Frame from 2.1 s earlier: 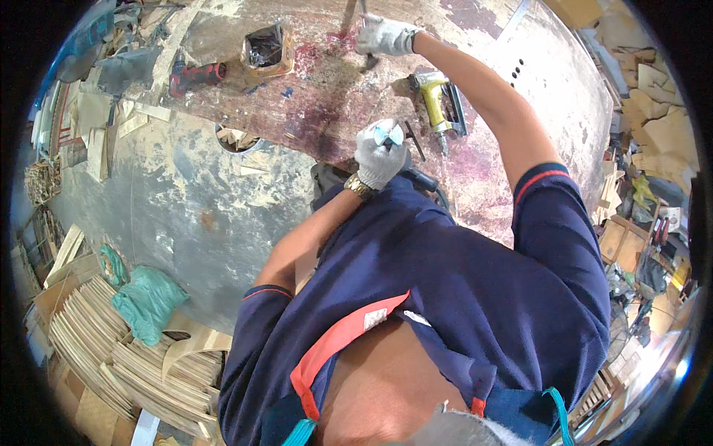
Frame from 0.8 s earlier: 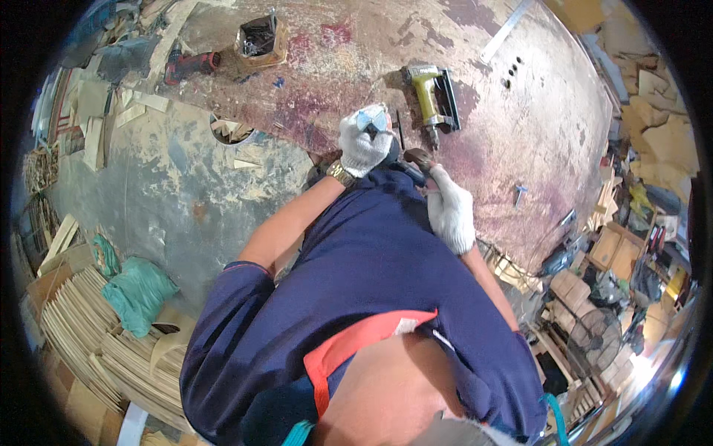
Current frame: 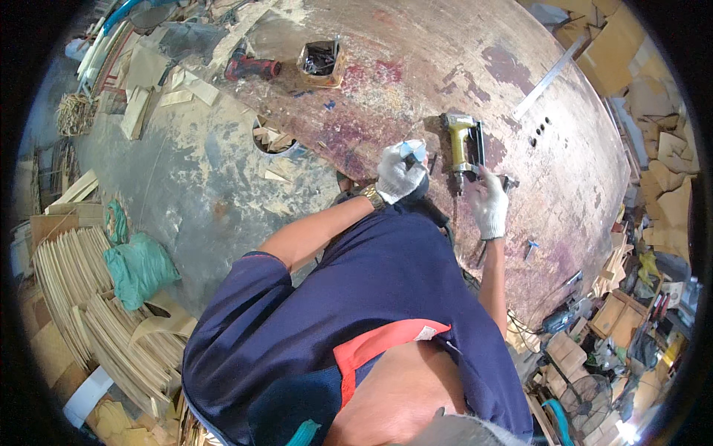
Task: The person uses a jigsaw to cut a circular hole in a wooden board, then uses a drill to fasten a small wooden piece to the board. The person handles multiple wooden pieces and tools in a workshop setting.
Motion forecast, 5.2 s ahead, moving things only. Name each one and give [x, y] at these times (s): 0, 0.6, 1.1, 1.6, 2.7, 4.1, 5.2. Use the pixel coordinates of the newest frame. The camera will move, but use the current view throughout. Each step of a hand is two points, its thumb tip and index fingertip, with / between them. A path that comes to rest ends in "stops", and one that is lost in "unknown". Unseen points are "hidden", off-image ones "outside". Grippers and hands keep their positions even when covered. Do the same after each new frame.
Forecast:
dark corded electric drill: [418, 190] [416, 188] [406, 198] [384, 199] [384, 199] [384, 199] [391, 194]
pale blue boring bit: [412, 153] [404, 152] hidden hidden hidden hidden [360, 203]
left hand: [423, 154]/[419, 149] [418, 169]/[413, 145] [383, 166]/[401, 181] [415, 159]/[420, 148] [441, 142]/[434, 126] [417, 149]/[428, 111] [365, 210]/[384, 173]
right hand: [476, 187]/[481, 169] [435, 169]/[432, 145] [532, 159]/[477, 106] [531, 190]/[471, 105] [415, 183]/[444, 104] [421, 186]/[439, 103] [413, 191]/[414, 211]

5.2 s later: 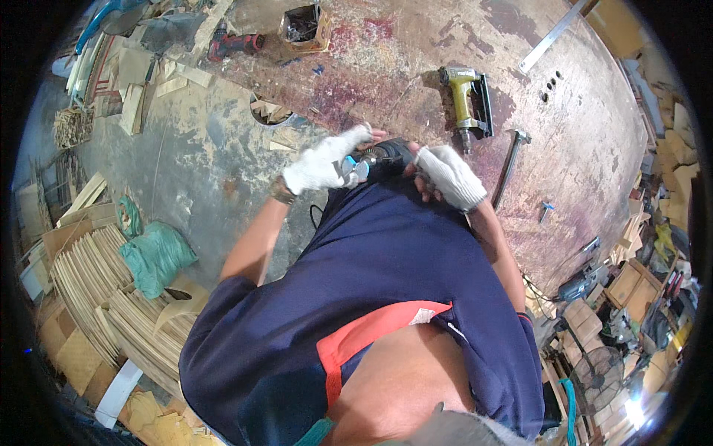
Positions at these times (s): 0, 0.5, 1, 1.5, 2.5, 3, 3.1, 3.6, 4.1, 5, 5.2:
dark corded electric drill: [390, 156] [407, 145] [417, 138] [423, 139] [429, 139] [436, 129] [434, 128] [424, 139] [416, 140] [405, 137] [406, 140]
T-shaped chuck key: hidden hidden hidden hidden hidden hidden hidden [441, 107] [432, 104] [499, 165] [499, 165]
pale blue boring bit: [355, 168] [397, 123] [418, 104] [423, 105] [437, 95] [450, 81] [444, 83] [421, 88] [400, 96] [326, 39] [297, 22]
left hand: [362, 175]/[379, 135] [405, 134]/[410, 115] [421, 134]/[421, 93] [426, 128]/[424, 97] [432, 102]/[434, 86] [443, 101]/[440, 81] [440, 106]/[437, 91] [437, 120]/[426, 86] [412, 111]/[415, 96] [331, 40]/[337, 50] [307, 19]/[296, 30]
right hand: [410, 152]/[414, 173] [405, 109]/[404, 107] [429, 100]/[426, 96] [443, 124]/[435, 113] [431, 111]/[437, 113] [451, 75]/[450, 70] [445, 88]/[437, 89] [455, 102]/[457, 80] [440, 111]/[439, 102] [396, 141]/[404, 112] [394, 145]/[402, 119]

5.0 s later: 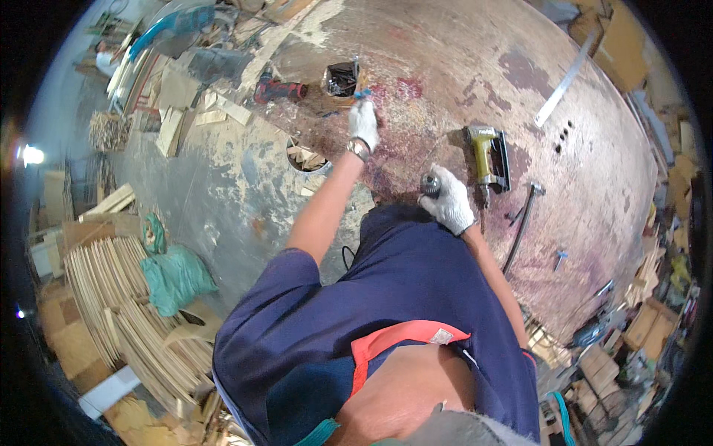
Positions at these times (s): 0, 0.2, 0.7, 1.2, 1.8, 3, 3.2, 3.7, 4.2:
dark corded electric drill: [431, 192] [431, 195] [438, 200] [436, 196] [441, 200] [431, 201] [444, 197] stops
T-shaped chuck key: [516, 216] [516, 216] [516, 216] [516, 216] [516, 216] [516, 216] [516, 216] [508, 214] [485, 195]
pale blue boring bit: [362, 95] [336, 75] [331, 79] hidden hidden hidden hidden hidden hidden
bright blue boring bit: [560, 256] [560, 256] [560, 256] [560, 256] [558, 255] [439, 156] [428, 154] stops
small open cardboard box of bits: [344, 81] [344, 81] [339, 74] [285, 33] [297, 39] stops
left hand: [367, 96]/[373, 107] [347, 74]/[336, 84] [366, 92]/[362, 94] [387, 71]/[388, 70] [438, 183]/[431, 173] [442, 175]/[440, 162] [448, 180]/[444, 171] stops
right hand: [423, 196]/[431, 169] [421, 199]/[429, 175] [424, 206]/[429, 188] [422, 201]/[432, 180] [555, 256]/[559, 261] [437, 173]/[436, 160] [462, 180]/[471, 162] [504, 216]/[511, 205] [474, 188]/[470, 198]

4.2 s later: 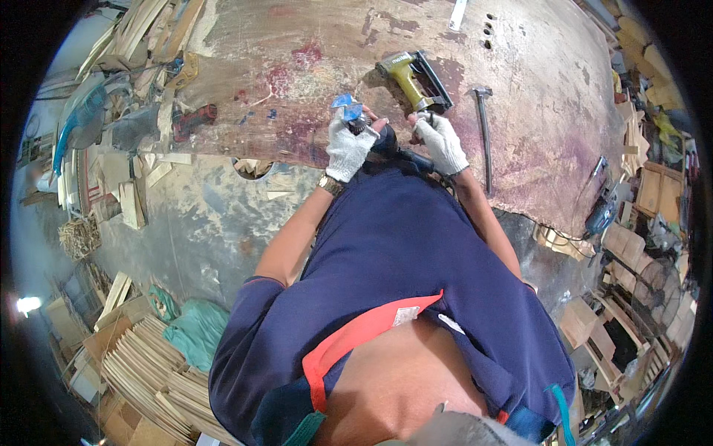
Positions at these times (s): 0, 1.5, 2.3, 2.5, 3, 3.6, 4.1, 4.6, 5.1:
metal claw hammer: [486, 139] [486, 139] [486, 139] [486, 139] [486, 139] [486, 139] [486, 139] [486, 139] [487, 119]
dark corded electric drill: [384, 142] [384, 143] [389, 138] [388, 138] [384, 145] [374, 141] [363, 157] [361, 140] [384, 137]
T-shaped chuck key: [423, 122] [395, 119] [380, 119] [381, 119] [372, 130] [369, 131] [363, 125] [359, 119] [386, 131]
bright blue boring bit: [348, 107] [346, 113] [370, 78] [368, 80] [357, 101] [354, 101] [335, 117] [342, 112] [348, 106]
left hand: [383, 123]/[371, 115] [384, 125]/[372, 117] [395, 109]/[382, 90] [395, 113]/[383, 89] [386, 122]/[381, 109] [389, 144]/[376, 107] [363, 140]/[351, 117] [368, 138]/[353, 109] [369, 125]/[364, 113]
right hand: [411, 119]/[413, 131] [400, 124]/[392, 113] [397, 134]/[388, 128] [398, 129]/[388, 122] [388, 143]/[381, 137] [389, 142]/[377, 134] [363, 101]/[364, 97] [361, 102]/[362, 109] [481, 120]/[488, 124]

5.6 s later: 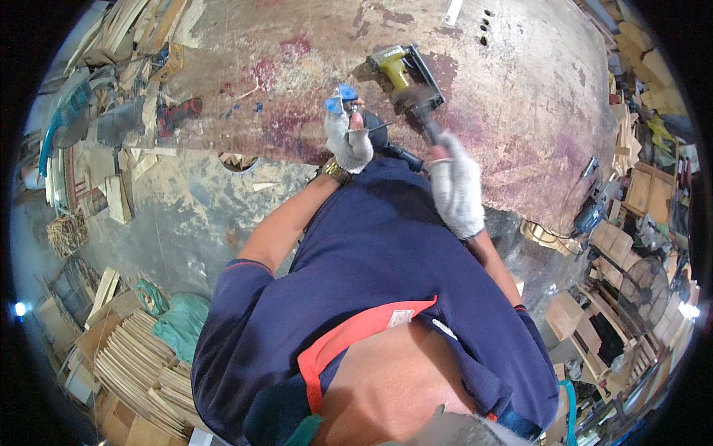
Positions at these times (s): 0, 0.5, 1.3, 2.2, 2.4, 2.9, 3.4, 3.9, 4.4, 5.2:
metal claw hammer: [432, 134] [454, 130] [372, 139] [388, 165] [385, 159] [376, 150] [370, 144] [405, 135] [407, 126] [415, 131]
dark corded electric drill: [375, 133] [374, 133] [360, 125] [368, 142] [368, 139] [361, 133] [357, 134] [367, 146] [370, 119] [369, 120]
T-shaped chuck key: [378, 127] [375, 131] hidden [365, 147] [364, 147] [359, 142] [353, 135] [375, 132] [371, 110] [369, 113]
bright blue boring bit: [341, 98] [343, 95] [342, 89] [343, 103] [345, 102] [343, 93] [342, 99] [339, 98] [335, 79] [336, 79]
left hand: [356, 113]/[355, 100] [355, 110]/[357, 98] [338, 119]/[350, 90] [376, 130]/[370, 116] [376, 120]/[366, 114] [372, 122]/[361, 107] [358, 127]/[356, 106] [367, 122]/[353, 107] [355, 92]/[350, 82] [352, 93]/[351, 82]
right hand: [436, 151]/[435, 145] [442, 147]/[436, 152] [374, 149]/[373, 139] [394, 164]/[385, 153] [397, 158]/[390, 148] [390, 146]/[382, 139] [379, 143]/[377, 136] [398, 148]/[402, 142] [413, 146]/[409, 120] [414, 141]/[417, 141]

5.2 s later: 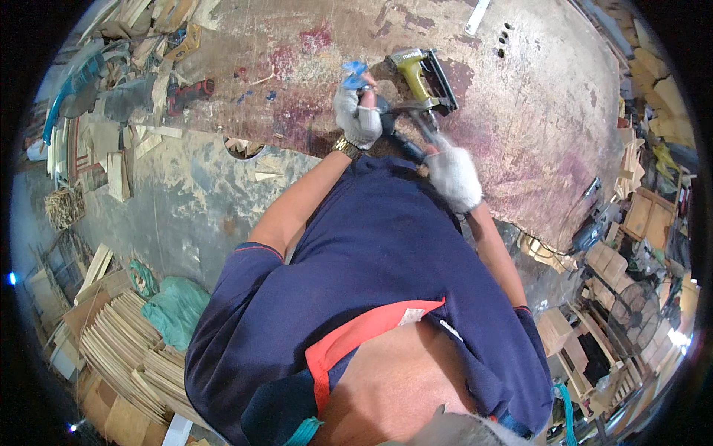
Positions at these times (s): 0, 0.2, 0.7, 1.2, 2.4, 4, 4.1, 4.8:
metal claw hammer: [429, 134] [495, 124] [411, 116] [383, 133] [392, 134] [479, 125] [429, 133] [408, 112]
dark corded electric drill: [383, 118] [381, 120] [378, 125] [369, 118] [374, 125] stops
T-shaped chuck key: [384, 111] [383, 117] [373, 123] hidden [364, 124] [386, 124] stops
bright blue boring bit: [354, 75] [354, 77] [347, 81] [347, 84] [356, 80] [355, 89] stops
left hand: [369, 90]/[369, 78] [367, 94]/[368, 82] [355, 101]/[362, 87] [367, 130]/[347, 103] [373, 101]/[372, 89] [368, 108]/[365, 94] [367, 109]/[364, 96] [361, 103]/[363, 91]
right hand: [426, 143]/[429, 144] [480, 137]/[469, 138] [400, 136]/[399, 120] [388, 144]/[381, 133] [397, 134]/[383, 122] [458, 140]/[449, 153] [446, 144]/[442, 155] [401, 133]/[400, 123]

